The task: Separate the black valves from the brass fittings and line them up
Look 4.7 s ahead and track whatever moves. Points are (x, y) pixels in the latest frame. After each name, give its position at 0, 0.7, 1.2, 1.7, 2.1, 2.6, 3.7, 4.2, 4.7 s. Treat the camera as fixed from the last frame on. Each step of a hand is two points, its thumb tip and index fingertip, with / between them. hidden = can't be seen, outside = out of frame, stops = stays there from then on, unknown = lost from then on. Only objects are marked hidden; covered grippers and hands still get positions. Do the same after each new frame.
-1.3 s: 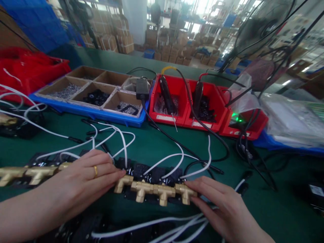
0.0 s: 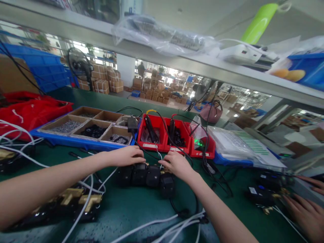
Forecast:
black valve with brass fitting: (30, 213) (22, 213) (18, 214) (26, 201) (35, 197) (40, 188) (21, 186) (40, 183) (40, 183)
black valve with brass fitting: (51, 206) (46, 208) (44, 210) (55, 194) (56, 190) (61, 188) (42, 181) (65, 180) (65, 180)
black valve with brass fitting and label: (70, 202) (70, 202) (77, 203) (83, 188) (83, 184) (85, 181) (65, 180) (85, 181) (85, 181)
black valve with brass fitting: (91, 205) (91, 205) (92, 204) (102, 189) (104, 186) (106, 183) (89, 181) (108, 175) (108, 175)
black valve with brass fitting: (125, 175) (128, 169) (126, 172) stops
black valve with brass fitting: hidden hidden outside outside outside outside (42, 222) (52, 227) (81, 223)
left hand: (146, 164)/(142, 163) (128, 175)/(136, 156) (34, 220)/(53, 191) (71, 176)/(73, 175) (56, 200)/(70, 178) (58, 200)/(68, 180) (43, 178)/(62, 166) outside outside/(3, 228)
right hand: (159, 161)/(164, 166) (160, 170)/(163, 161) (87, 217)/(93, 195) (96, 173)/(103, 171) (98, 180)/(93, 181) outside (94, 179)/(94, 167) (62, 225)/(60, 215) (82, 223)/(96, 209)

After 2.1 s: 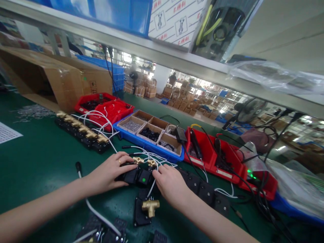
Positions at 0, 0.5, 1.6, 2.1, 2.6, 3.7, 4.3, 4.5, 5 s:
black valve with brass fitting: (119, 175) (119, 168) (116, 163) (125, 164) stops
black valve with brass fitting: (131, 175) (131, 173) (127, 165) (138, 168) stops
black valve with brass fitting and label: (145, 176) (145, 174) (138, 169) (151, 175) stops
black valve with brass fitting: (159, 184) (161, 182) (151, 176) (167, 176) stops
black valve with brass fitting: (91, 233) (91, 233) (91, 233) (91, 233) (91, 233) (87, 230) (97, 218) (99, 212) (93, 204)
black valve with brass fitting: (115, 233) (115, 233) (115, 233) (115, 233) (115, 233) (120, 228) (119, 216) (121, 211) (121, 213)
black valve with brass fitting: (146, 211) (134, 211) (127, 198) (130, 204) (148, 211) (143, 232) (137, 221) (137, 213) (141, 215)
left hand: (126, 182)/(138, 168) (126, 182)/(136, 169) (130, 163)/(135, 156) (96, 219)/(87, 229) (115, 205)/(125, 194) (123, 207)/(116, 207) (105, 221)/(127, 201) (108, 220)/(128, 193) outside/(133, 220)
right hand: (158, 178)/(153, 176) outside (158, 176)/(157, 165) (136, 206)/(134, 197) (149, 212)/(157, 204) (133, 196)/(142, 203) (140, 237)/(140, 209) (135, 231)/(140, 198) outside/(176, 233)

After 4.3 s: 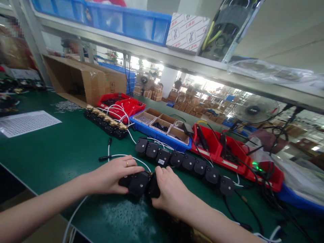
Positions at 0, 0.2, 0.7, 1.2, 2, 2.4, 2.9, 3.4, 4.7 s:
black valve with brass fitting: (123, 180) (124, 177) (121, 168) (121, 168) (121, 168) (121, 168) (121, 168) hidden hidden
black valve with brass fitting: (138, 184) (140, 180) (141, 178) (142, 174) stops
black valve with brass fitting: (154, 186) (154, 181) (158, 179) stops
black valve with brass fitting: (174, 220) (174, 220) (174, 220) (170, 207) (165, 191) (174, 188) stops
black valve with brass fitting: (200, 240) (200, 240) (200, 240) (196, 233) (183, 195) (190, 193) stops
black valve with brass fitting: hidden hidden hidden hidden (198, 204) (206, 201) stops
black valve with brass fitting: hidden hidden hidden hidden outside outside (216, 235) (214, 210) (213, 208)
black valve with brass fitting: hidden hidden hidden hidden outside outside outside (238, 233) outside
left hand: (128, 186)/(145, 172) (129, 186)/(145, 166) (140, 203)/(154, 176) (183, 209)/(187, 209) (181, 175)/(183, 174) outside/(239, 236) (232, 227)/(226, 222) (224, 192)/(223, 191) (206, 214)/(224, 201)
right hand: (156, 199)/(155, 181) (152, 196)/(154, 173) (194, 225)/(186, 197) unknown

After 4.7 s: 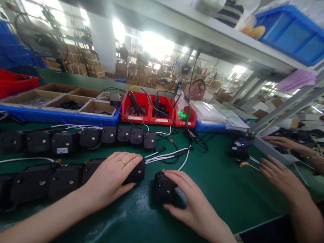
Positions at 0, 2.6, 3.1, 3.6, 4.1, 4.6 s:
black valve with brass fitting: (12, 142) (12, 142) (12, 142) (12, 142) (31, 153) (40, 152)
black valve with brass fitting: (38, 142) (38, 142) (38, 142) (38, 142) (60, 150) (64, 149)
black valve with brass fitting and label: (64, 143) (64, 143) (64, 143) (64, 143) (64, 150) (66, 147)
black valve with brass fitting: (66, 180) (66, 180) (57, 187) (34, 185) stops
left hand: (131, 179)/(143, 160) outside (50, 204)/(57, 165) (28, 158)/(34, 135) (54, 163)/(64, 138) (58, 163)/(64, 138)

